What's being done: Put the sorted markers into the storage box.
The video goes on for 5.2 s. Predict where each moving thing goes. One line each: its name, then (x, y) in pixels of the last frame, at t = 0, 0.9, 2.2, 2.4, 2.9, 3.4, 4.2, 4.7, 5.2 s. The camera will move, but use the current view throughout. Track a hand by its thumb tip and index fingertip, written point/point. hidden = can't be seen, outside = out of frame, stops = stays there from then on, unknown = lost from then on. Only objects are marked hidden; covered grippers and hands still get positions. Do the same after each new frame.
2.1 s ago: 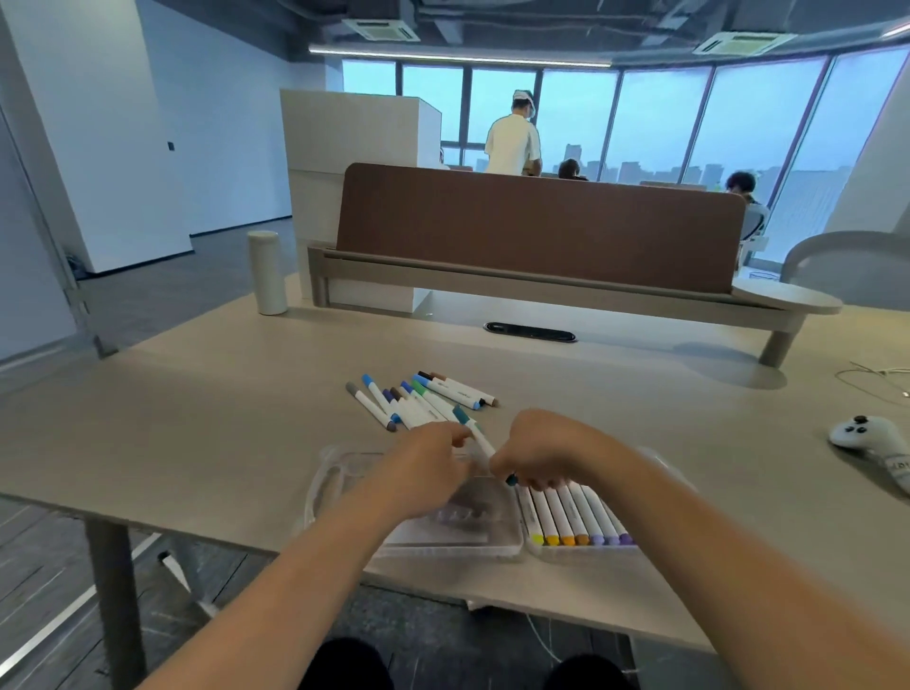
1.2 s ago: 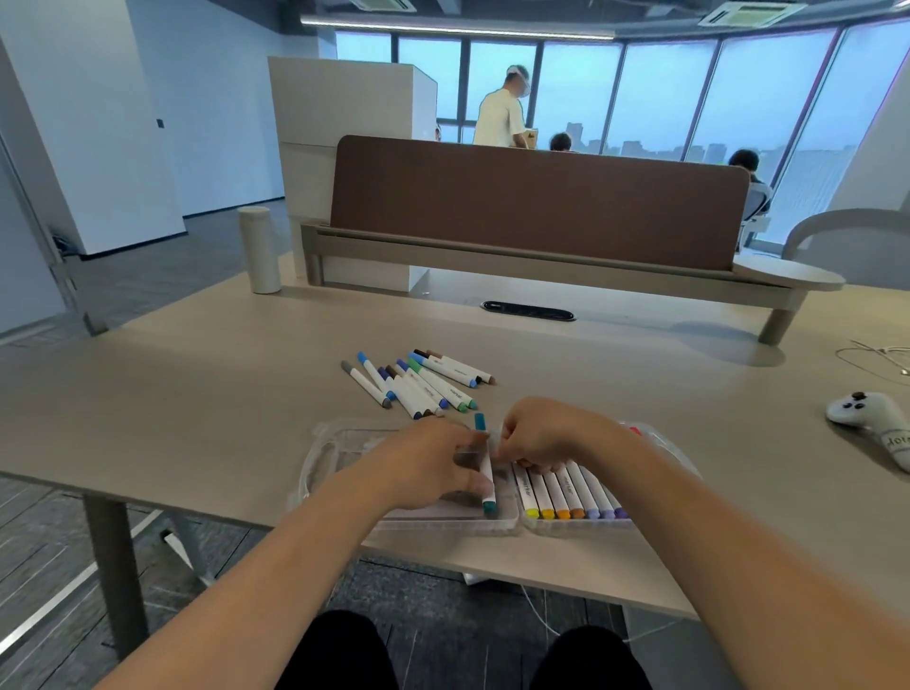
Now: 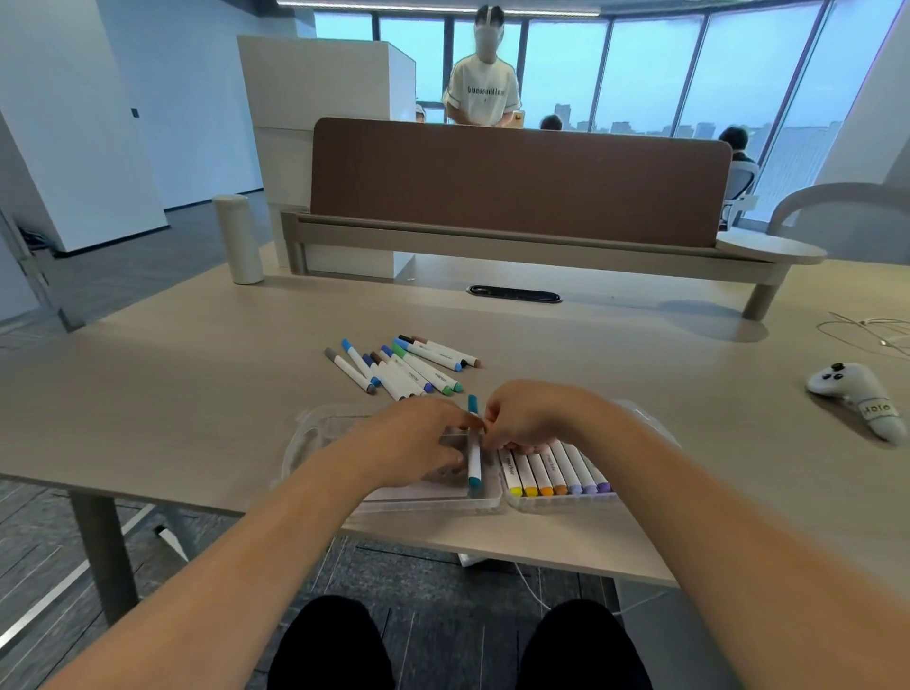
green-capped marker: (425, 373) (425, 373) (425, 373) (422, 374) (457, 411) (468, 448) (469, 458) stops
left hand: (460, 452)/(480, 428) (501, 473)/(489, 432) (360, 332)/(374, 348) (356, 338)/(370, 350) (419, 392)/(430, 388) (476, 452)/(472, 417) (486, 475)/(474, 414) (428, 354)/(428, 364) (399, 350)/(399, 370)
right hand: (480, 439)/(491, 443) (477, 444)/(491, 443) (425, 368)/(428, 363) (421, 372)/(427, 363) (459, 414)/(477, 423) (466, 427)/(492, 447) (466, 439)/(493, 448) (452, 383)/(464, 383) (431, 369)/(442, 360)

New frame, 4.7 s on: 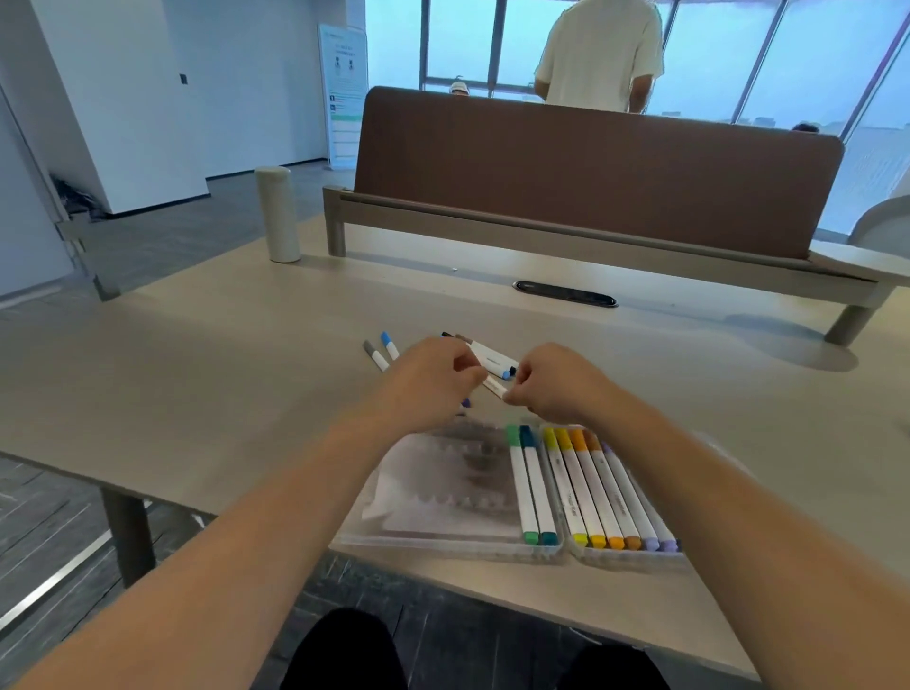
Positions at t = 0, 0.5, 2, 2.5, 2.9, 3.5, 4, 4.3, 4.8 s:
mint-capped marker: (492, 384) (476, 372) (507, 487) stops
navy-capped marker: (421, 380) (421, 380) (421, 380) (421, 380) (421, 380) (420, 383) (480, 409) (500, 475) (492, 489)
left hand: (483, 363)/(481, 374) (448, 354)/(446, 376) (525, 507)/(518, 449) (498, 444)/(493, 412) (389, 355)/(393, 377) (365, 352)/(374, 369) (436, 400)/(440, 402) (477, 449)/(494, 426) (513, 535)/(508, 459)
right hand: (502, 394)/(515, 395) (477, 374)/(489, 365) (500, 470)/(527, 476) (492, 424)/(515, 442) (449, 381)/(458, 383) (413, 386)/(422, 376) (477, 406)/(492, 421) (482, 462)/(514, 488) (487, 469)/(512, 483)

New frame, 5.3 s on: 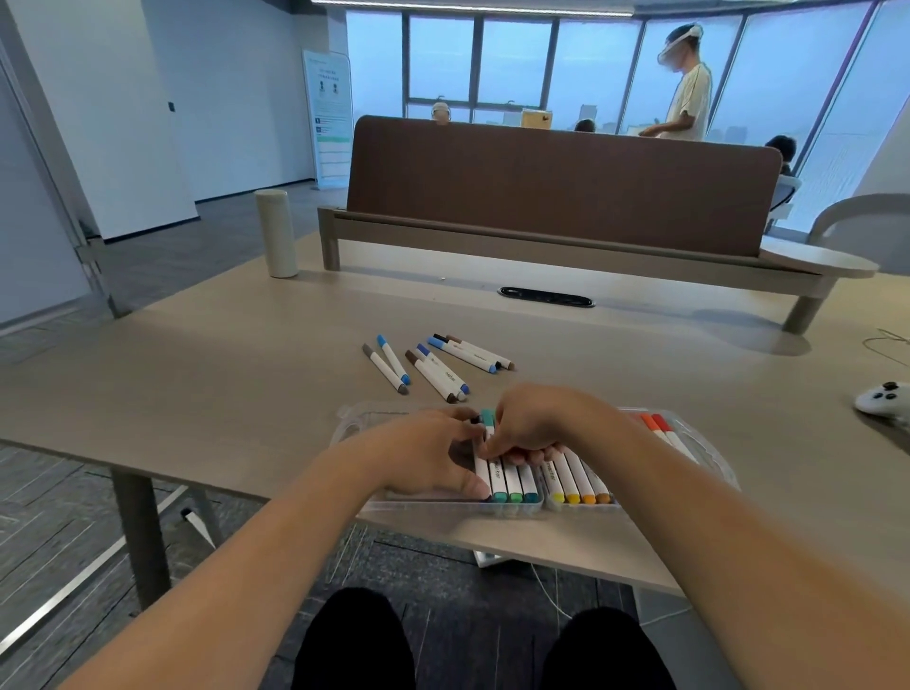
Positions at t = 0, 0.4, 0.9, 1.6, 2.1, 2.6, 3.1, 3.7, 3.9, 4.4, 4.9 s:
royal blue-capped marker: (444, 368) (444, 368) (444, 368) (462, 369) (465, 453) (466, 455) stops
bright blue-capped marker: (394, 360) (394, 360) (394, 360) (394, 360) (394, 360) (394, 360) (394, 360) (395, 357) (395, 353) (444, 409) (452, 452)
left hand: (492, 484)/(494, 427) (488, 426)/(481, 411) (413, 343)/(429, 354) (423, 364)/(429, 380) (453, 436)/(455, 440) (484, 473)/(474, 439) (411, 366)/(412, 380) (369, 337)/(378, 347) (366, 341)/(375, 352) (423, 386)/(434, 389) (450, 437)/(458, 421)
right hand: (478, 448)/(507, 456) (478, 432)/(503, 447) (459, 366)/(466, 362) (455, 369)/(472, 375) (455, 431)/(485, 450) (463, 439)/(492, 451) (443, 386)/(460, 393) (403, 363)/(409, 358) (397, 360)/(407, 358) (449, 412)/(459, 429) (452, 426)/(479, 449)

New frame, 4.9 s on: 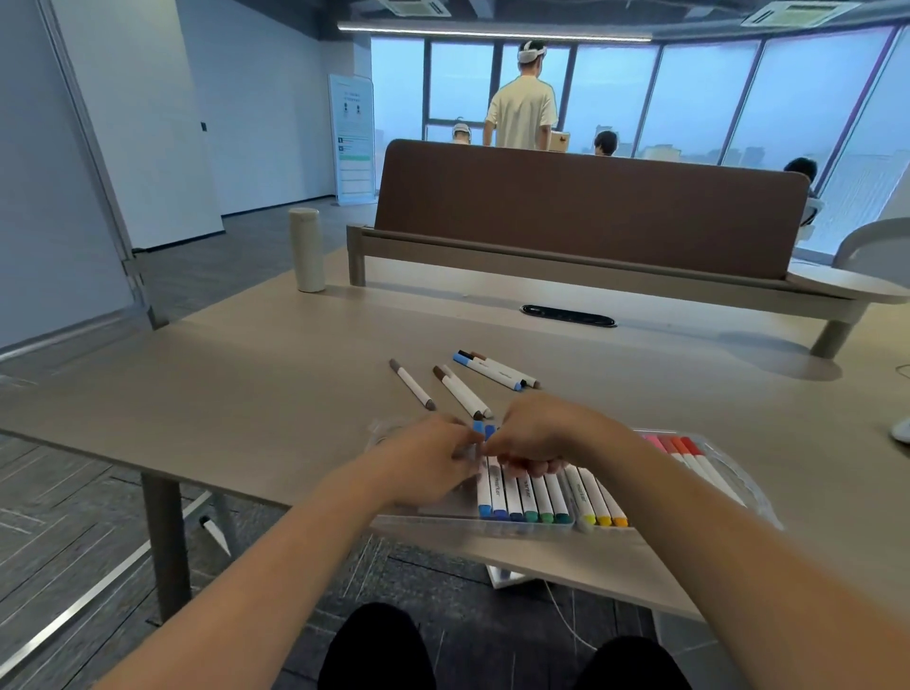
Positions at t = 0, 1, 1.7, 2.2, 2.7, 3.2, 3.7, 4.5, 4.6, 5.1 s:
light blue-capped marker: (488, 371) (488, 371) (488, 371) (489, 378) (468, 453) (471, 472) (469, 481) stops
dark brown-capped marker: (458, 393) (458, 393) (458, 393) (458, 393) (458, 393) (458, 393) (458, 393) (453, 393) (451, 387) (459, 449)
left hand: (480, 454)/(487, 439) (489, 417)/(483, 416) (462, 357)/(467, 371) (451, 370)/(459, 382) (449, 447)/(469, 437) (483, 482)/(482, 444) (468, 439)/(461, 424) (423, 373)/(425, 391) (418, 374)/(422, 390) (437, 433)/(448, 413)
right hand: (482, 443)/(509, 467) (488, 430)/(508, 443) (494, 368)/(495, 367) (482, 378)/(495, 376) (445, 440)/(475, 463) (469, 446)/(494, 464) (466, 425)/(490, 443) (462, 390)/(463, 391) (455, 384)/(459, 386) (458, 442)/(470, 465)

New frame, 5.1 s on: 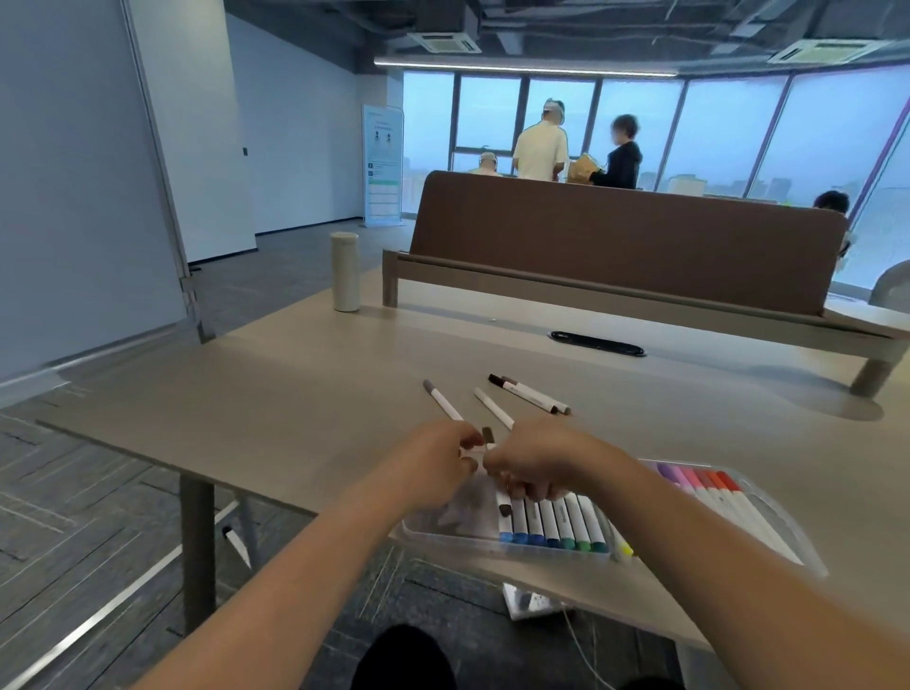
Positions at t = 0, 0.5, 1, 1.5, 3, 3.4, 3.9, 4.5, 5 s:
dark brown-capped marker: (498, 472) (490, 492) (489, 498) stops
brown-capped marker: (537, 396) (537, 396) (537, 396) hidden (476, 494) (475, 493) (475, 495) stops
gray-capped marker: (445, 404) (445, 404) (445, 404) (445, 404) (445, 404) (445, 404) (445, 404) (444, 403) (453, 422)
left hand: (474, 455)/(484, 436) (501, 507)/(501, 481) (498, 497)/(497, 464) (520, 377)/(524, 383) (458, 468)/(485, 462) (485, 499)/(482, 499) (483, 507)/(476, 492) (424, 388)/(430, 403) (431, 408)/(435, 405)
right hand: (496, 465)/(509, 489) (490, 487)/(509, 503) (485, 483)/(515, 500) (541, 400)/(547, 402) (461, 466)/(492, 490) (480, 475)/(499, 491) (480, 481)/(506, 493) (446, 411)/(462, 409) (449, 420)/(461, 437)

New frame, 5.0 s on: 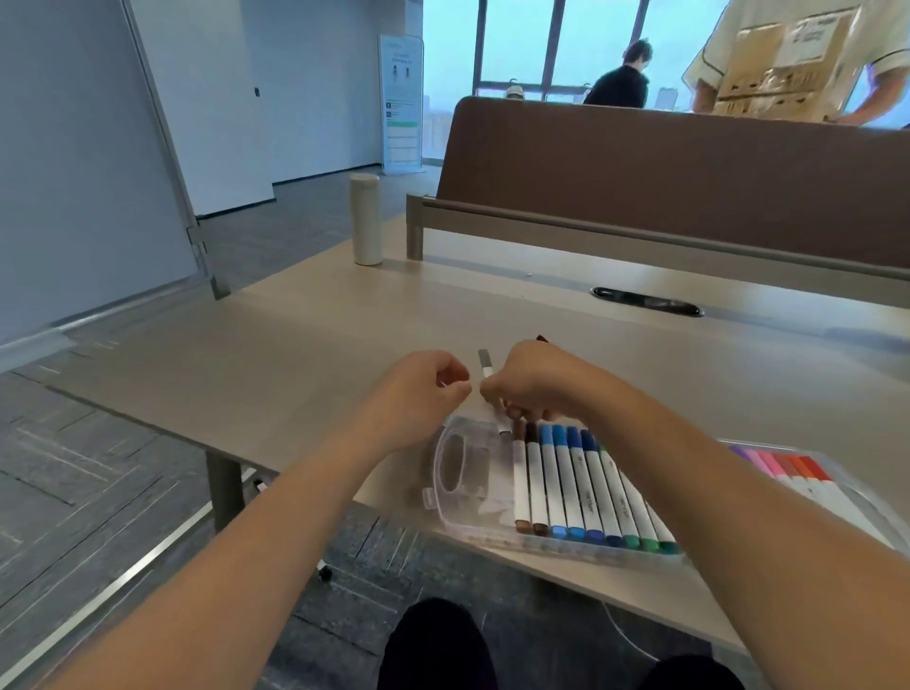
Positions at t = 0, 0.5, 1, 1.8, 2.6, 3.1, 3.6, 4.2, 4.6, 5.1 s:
gray-capped marker: (495, 396) (505, 477) stops
all-white marker: (542, 378) (542, 378) (542, 378) (545, 383) (498, 466) (489, 475) (487, 475) (487, 475) (487, 475) hidden
black-capped marker: (564, 360) (564, 360) (564, 360) (564, 360) (564, 360) (564, 360) (564, 360) (565, 361) (551, 364) (485, 457)
left hand: (469, 378)/(472, 374) (506, 460)/(513, 440) (521, 491)/(521, 436) (524, 355)/(524, 370) (476, 439)/(488, 445) (503, 482)/(500, 446) (509, 424)/(505, 416) (547, 357)/(547, 357) (520, 356)/(520, 354) (461, 439)/(487, 431)
right hand: (488, 391)/(502, 412) (515, 452)/(536, 478) (504, 456)/(538, 475) (535, 380)/(554, 376) (466, 438)/(508, 476) (493, 457)/(523, 478) (505, 437)/(524, 464) (567, 359)/(577, 358) (542, 360)/(557, 364) (462, 447)/(494, 477)

